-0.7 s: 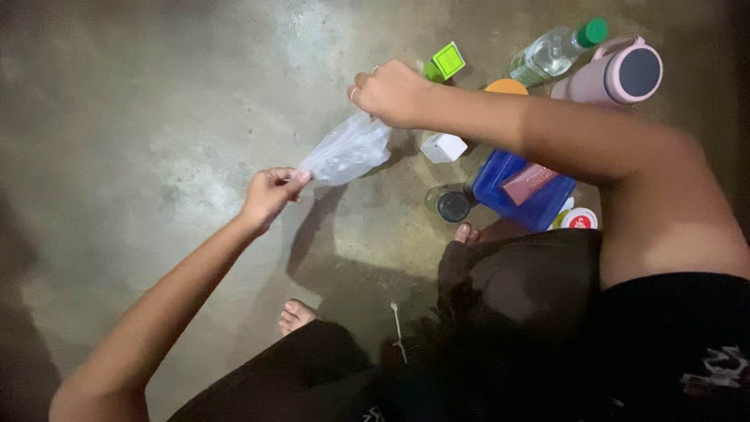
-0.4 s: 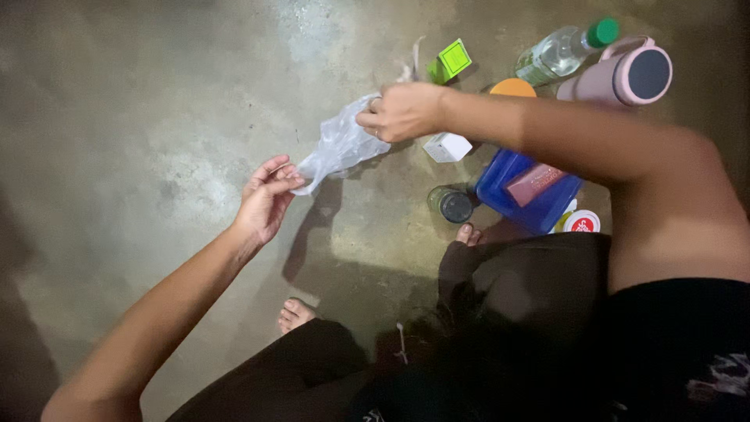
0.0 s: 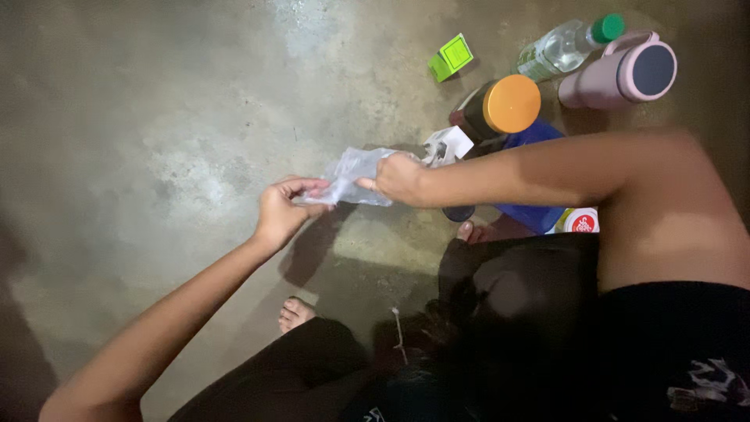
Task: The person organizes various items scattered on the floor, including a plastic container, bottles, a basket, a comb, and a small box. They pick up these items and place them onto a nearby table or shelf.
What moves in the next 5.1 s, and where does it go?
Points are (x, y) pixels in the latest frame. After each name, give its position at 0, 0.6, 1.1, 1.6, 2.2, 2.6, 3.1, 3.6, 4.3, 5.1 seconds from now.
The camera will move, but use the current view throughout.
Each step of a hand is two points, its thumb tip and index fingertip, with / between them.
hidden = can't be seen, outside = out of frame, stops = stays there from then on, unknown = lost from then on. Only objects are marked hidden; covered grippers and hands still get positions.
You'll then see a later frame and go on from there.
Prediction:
translucent plastic bag: (352, 178) (324, 199) (328, 217) (345, 172) (294, 143) (269, 168) (282, 183) (258, 145) outside hidden
crumpled white tissue: (434, 151) (341, 207) (401, 223) (350, 191) hidden hidden hidden hidden hidden hidden
clear plastic bottle with green cap: (566, 48) (566, 48) (566, 48) (566, 48) (566, 48) (566, 48) outside outside hidden hidden
left hand: (321, 199)/(319, 189) (307, 197)/(319, 197) (301, 192)/(308, 205) (338, 250)/(344, 210) (324, 221)/(298, 156) (269, 158)/(282, 157) (274, 175)/(301, 182) (236, 130)/(269, 129) outside unknown
right hand: (398, 177)/(358, 177) (339, 191)/(320, 180) (368, 227)/(329, 217) (333, 175)/(332, 185) (326, 190)/(308, 183) unknown

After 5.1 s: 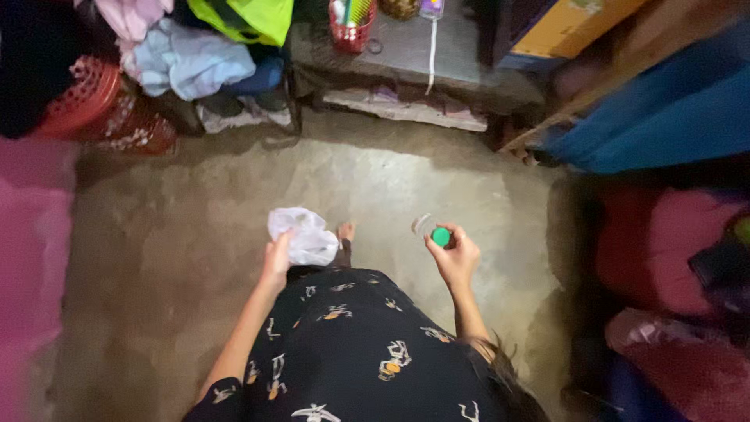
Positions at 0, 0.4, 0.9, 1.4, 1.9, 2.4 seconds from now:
translucent plastic bag: (304, 236) (280, 236) (267, 127) (232, 111) (238, 82) (293, 32)
clear plastic bottle with green cap: (431, 231) (378, 211) (329, 89) (297, 17) (309, 6) outside
left hand: (291, 230)/(300, 233) (264, 229)/(274, 242) (253, 125)/(262, 136) (222, 111)/(232, 119) (225, 82)/(227, 103) (282, 24)/(292, 39)
right hand: (428, 236)/(441, 227) (379, 208)/(386, 197) (329, 99)/(339, 85) (296, 28)/(302, 10) (309, 26)/(313, 4) (326, 106)/(336, 108)

